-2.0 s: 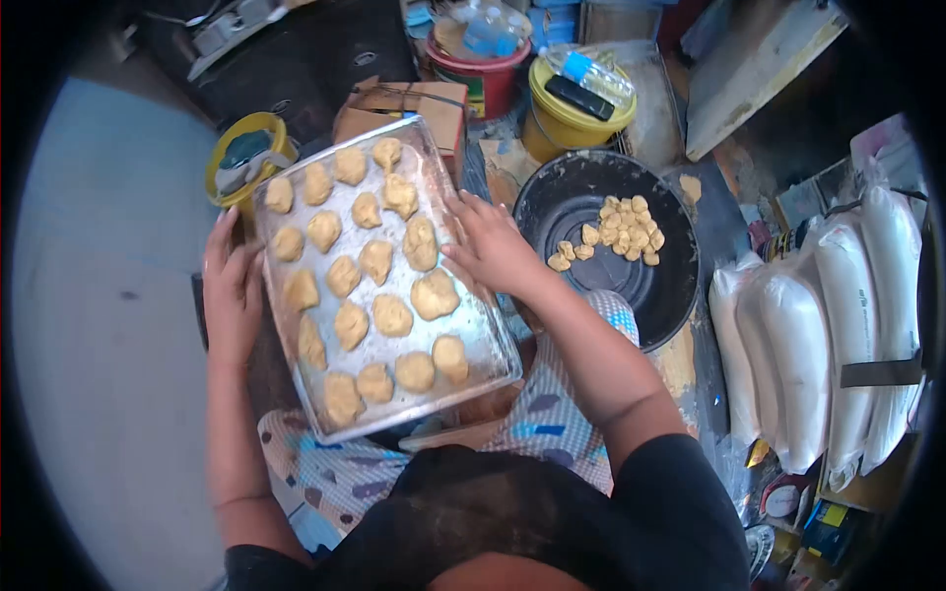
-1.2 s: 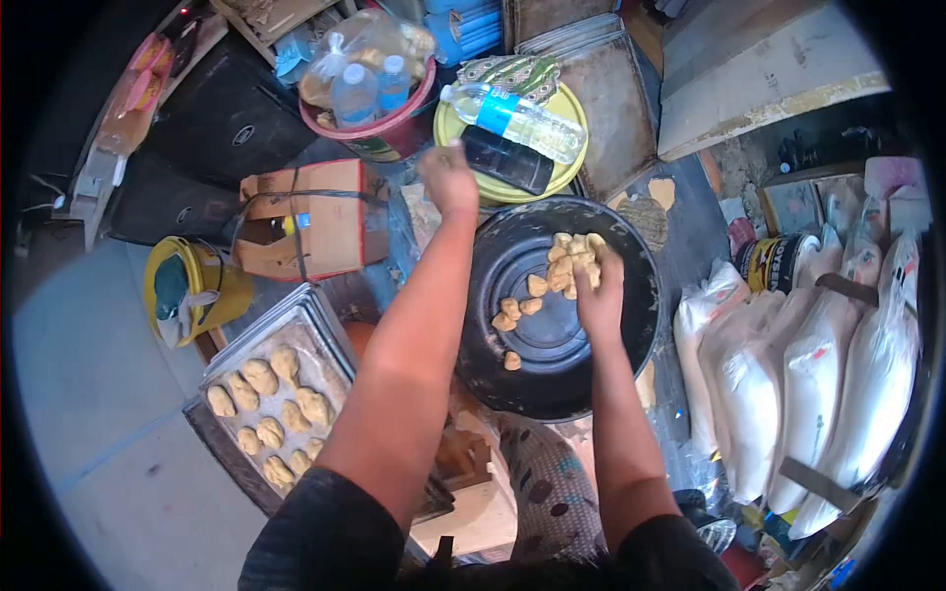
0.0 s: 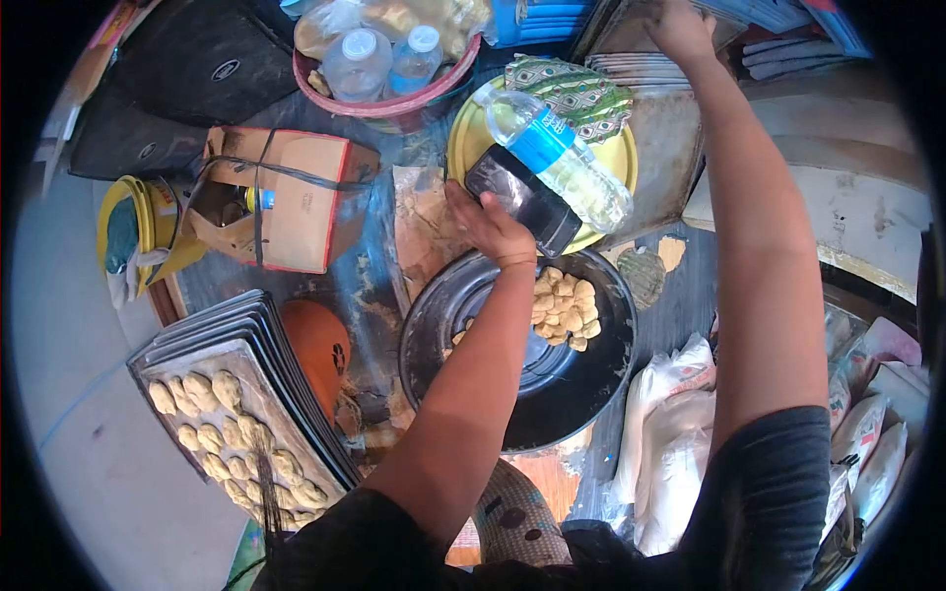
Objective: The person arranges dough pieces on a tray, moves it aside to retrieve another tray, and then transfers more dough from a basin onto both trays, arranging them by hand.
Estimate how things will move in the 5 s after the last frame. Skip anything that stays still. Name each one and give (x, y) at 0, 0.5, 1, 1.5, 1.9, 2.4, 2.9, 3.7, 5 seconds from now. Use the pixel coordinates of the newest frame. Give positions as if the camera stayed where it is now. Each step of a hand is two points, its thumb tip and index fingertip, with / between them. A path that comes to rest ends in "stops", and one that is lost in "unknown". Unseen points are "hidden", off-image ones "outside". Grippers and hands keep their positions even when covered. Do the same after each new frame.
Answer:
metal baking tray: (639, 30) (657, 39) (782, 170) (533, 478) (255, 520) (260, 482) (265, 446) (238, 432) (238, 432)
heap of dough pieces: (565, 307) (565, 307) (565, 307) (565, 307) (565, 307) (565, 307) (565, 307) (565, 307) (542, 286)
left hand: (485, 189)/(450, 179) (490, 188)/(449, 179) (457, 171)/(421, 163) (207, 345)/(296, 260) (146, 476)/(135, 450) (185, 452)/(176, 433) (181, 450)/(168, 433) (244, 476)/(203, 461) (448, 342)/(439, 320)
right hand: (653, 25)/outside (686, 22)/(688, 14) unknown

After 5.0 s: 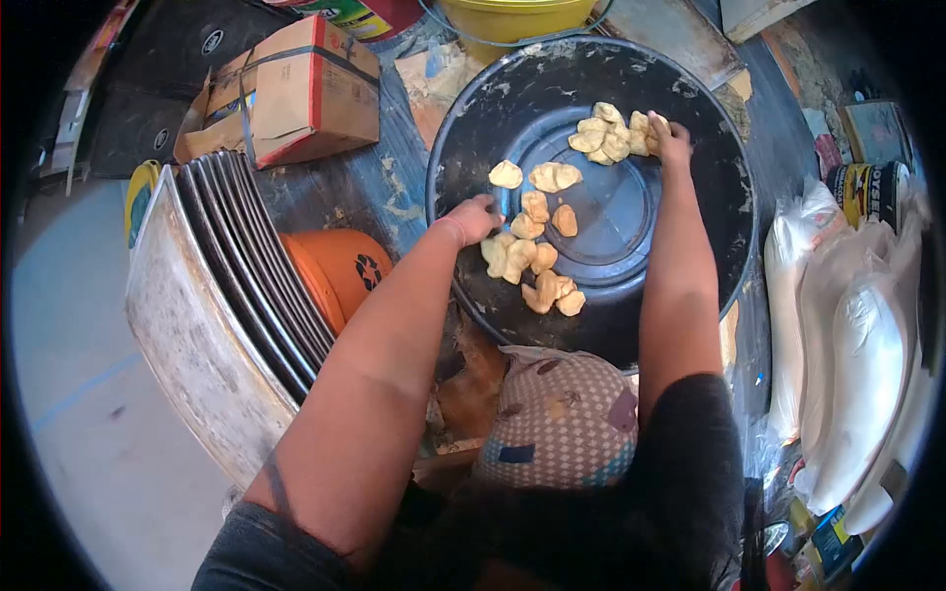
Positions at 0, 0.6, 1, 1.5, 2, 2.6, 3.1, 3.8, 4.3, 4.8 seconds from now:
heap of dough pieces: (609, 137) (541, 271) (560, 269) (549, 221) (145, 583) (214, 474) (231, 426) (220, 435) (232, 440) (232, 440)
dough piece: hidden hidden hidden hidden hidden hidden hidden hidden (164, 388) (131, 345)
dough piece: hidden hidden hidden hidden hidden hidden hidden hidden (115, 528) (91, 495)
left hand: (506, 216)/(491, 200) (505, 174)/(478, 163) (555, 283)/(538, 229) (563, 223)/(546, 152) (134, 570)/(75, 468) (182, 445)/(159, 421) (220, 444)/(195, 386) (180, 406)/(156, 376) (169, 391)/(148, 364) (126, 342)/(121, 329)
right hand: (635, 115)/(650, 120) (488, 248)/(490, 203) (560, 297)/(592, 274) (540, 239)/(573, 175) (151, 563)/(80, 442) (208, 363)/(213, 256) (524, 197)/(566, 156) (202, 379)/(193, 266) (148, 351)/(142, 310) (168, 390)/(156, 357)

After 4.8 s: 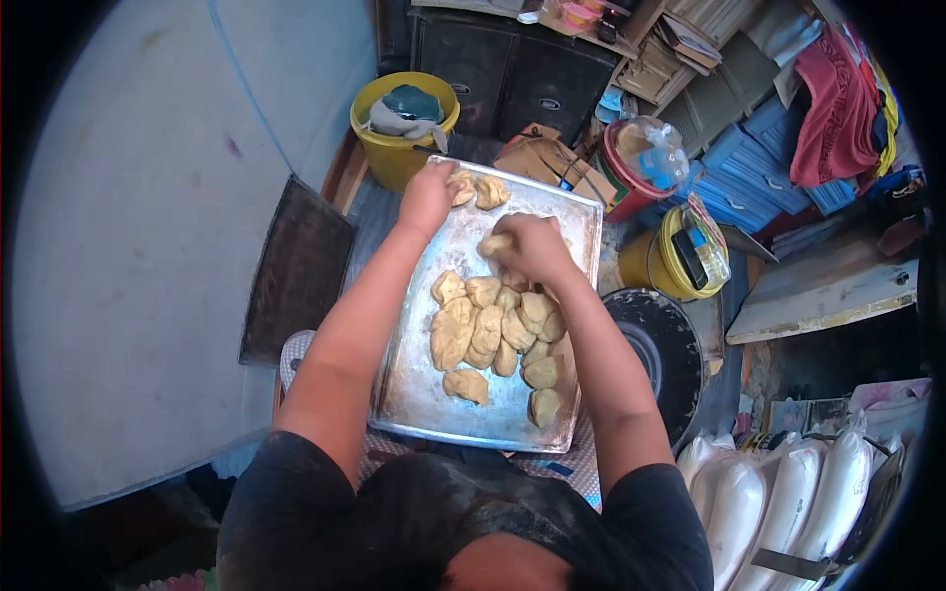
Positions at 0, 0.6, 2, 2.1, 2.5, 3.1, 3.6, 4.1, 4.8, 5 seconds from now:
dough piece: (495, 245) (573, 198) (565, 214) stops
dough piece: hidden hidden (514, 256) (498, 234) stops
dough piece: hidden hidden hidden hidden hidden hidden (456, 337) (440, 274) stops
dough piece: hidden hidden hidden hidden hidden hidden (546, 331) (482, 281) stops
left hand: (460, 181)/(458, 168) (499, 202)/(500, 186) (461, 227)/(456, 203) (465, 226)/(462, 201) (498, 240)/(500, 229) (516, 268)/(522, 248) (457, 339)/(464, 320) (444, 279)/(438, 259) (515, 310)/(530, 290) (512, 329)/(521, 313)
right hand: (492, 255)/(500, 232) (569, 197)/(591, 183) (513, 246)/(516, 223) (503, 234)/(508, 216) (542, 247)/(554, 227) (560, 243)/(578, 235) (544, 334)/(548, 309) (494, 293)/(502, 260) (564, 306)/(572, 291) (551, 304)/(569, 285)

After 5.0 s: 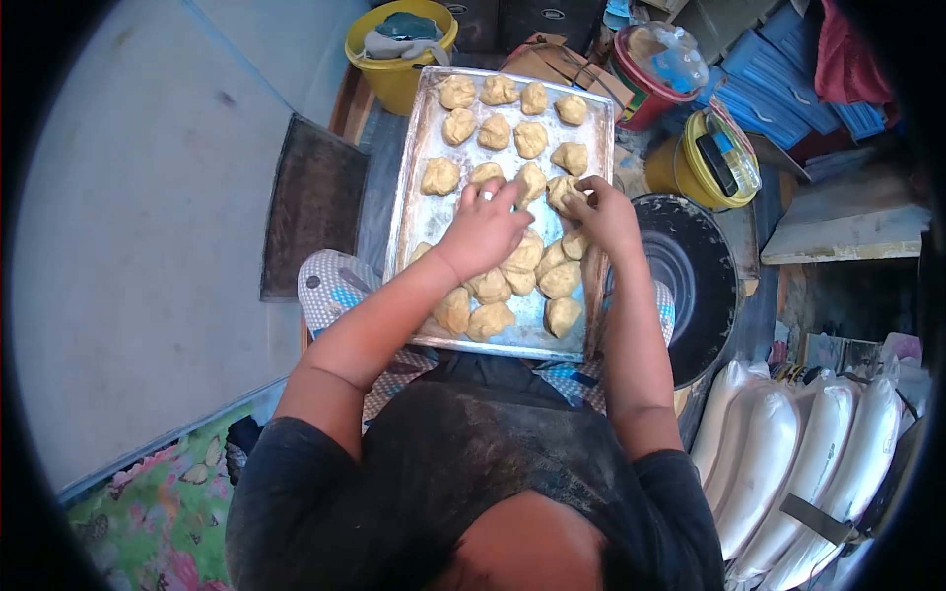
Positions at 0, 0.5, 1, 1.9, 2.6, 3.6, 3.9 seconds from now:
dough piece: hidden hidden hidden hidden hidden (452, 288) (402, 275)
left hand: (521, 224)/(529, 207) (535, 203)/(540, 186) (540, 208)/(543, 184) (428, 229)/(422, 204) (469, 231)/(481, 227) (457, 313)/(457, 291) (404, 291)/(394, 278)
right hand: (563, 199)/(582, 179) (554, 190)/(574, 186) (572, 142)/(590, 137) (479, 228)/(492, 197) (516, 248)/(537, 236) (565, 290)/(577, 278) (542, 317)/(569, 277)

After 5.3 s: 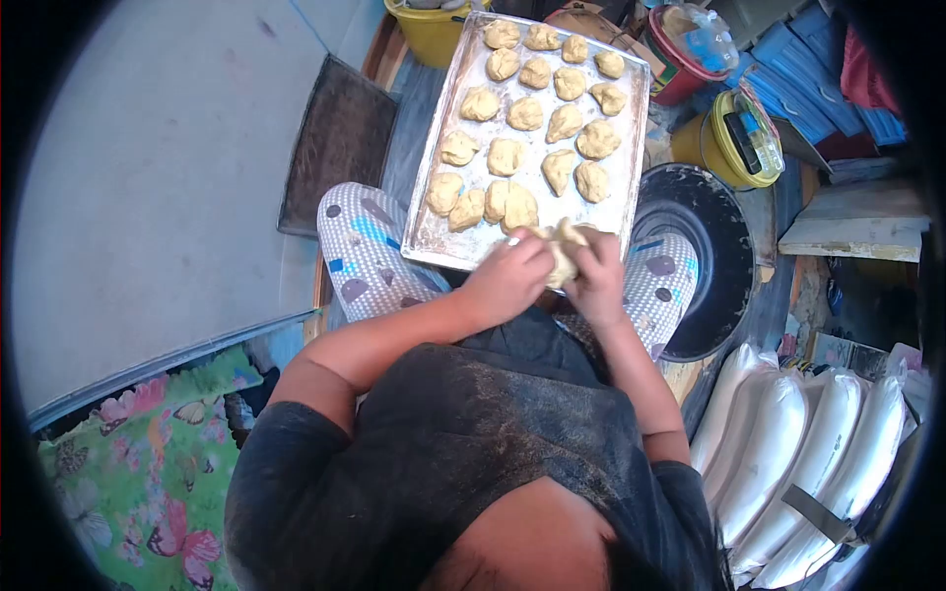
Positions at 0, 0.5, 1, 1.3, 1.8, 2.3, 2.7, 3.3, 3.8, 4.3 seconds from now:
small handful of dough pieces: (559, 254) (734, 247) (702, 251) stops
dough piece: (443, 192) (443, 192) (443, 192) (446, 185) (449, 190) (449, 198) (449, 198) hidden hidden (462, 206)
dough piece: (519, 208) (549, 217) (585, 228) (599, 224) (594, 226) (594, 226) (594, 226) (594, 226) (588, 230) (584, 232)
dough piece: (497, 201) (497, 201) (542, 219) (549, 233) (521, 232) (527, 229) (536, 232) stops
dough piece: (467, 210) (467, 210) (478, 213) (485, 215) (496, 219) (500, 217) stops
left hand: (540, 274)/(547, 262) (588, 229)/(624, 215) (532, 236)/(536, 215) (485, 228)/(496, 193) (461, 203)/(453, 177) (493, 241)/(502, 207) (528, 222)/(537, 194) (518, 176)/(514, 146) (504, 230)/(508, 203) (472, 218)/(469, 192)
right hand: (565, 269)/(563, 241) (750, 261)/(769, 235) (585, 246)/(592, 233) (558, 252)/(565, 229) (511, 245)/(514, 212) (534, 251)/(533, 218) (584, 192)/(602, 162) (581, 194)/(597, 164) (525, 254)/(536, 217) (576, 258)/(583, 223)

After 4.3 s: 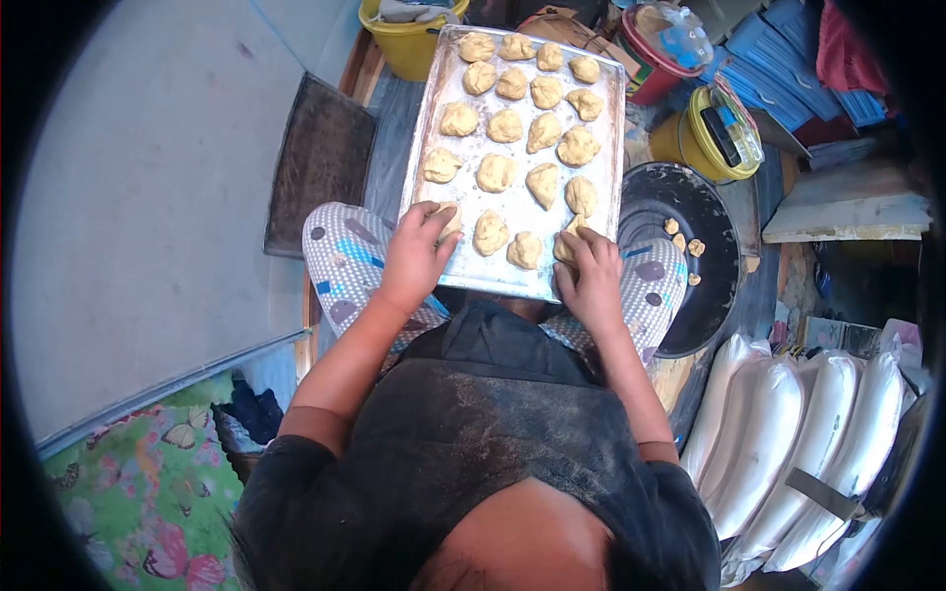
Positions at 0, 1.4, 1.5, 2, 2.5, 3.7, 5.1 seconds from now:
metal baking tray: (517, 160) (577, 155) (582, 157) (602, 163) (595, 164) (525, 159) hidden
left hand: (457, 234)/(453, 208) (413, 145)/(422, 134) (420, 145)/(427, 135) (424, 147)/(427, 143) (423, 140)/(426, 137) (425, 117)/(424, 107) unknown
right hand: (562, 267)/(567, 232) (630, 181)/(610, 184) (636, 183)/(616, 185) (650, 195)/(633, 195) (644, 192)/(626, 193) (603, 178)/(609, 165) (552, 213)/(578, 175)

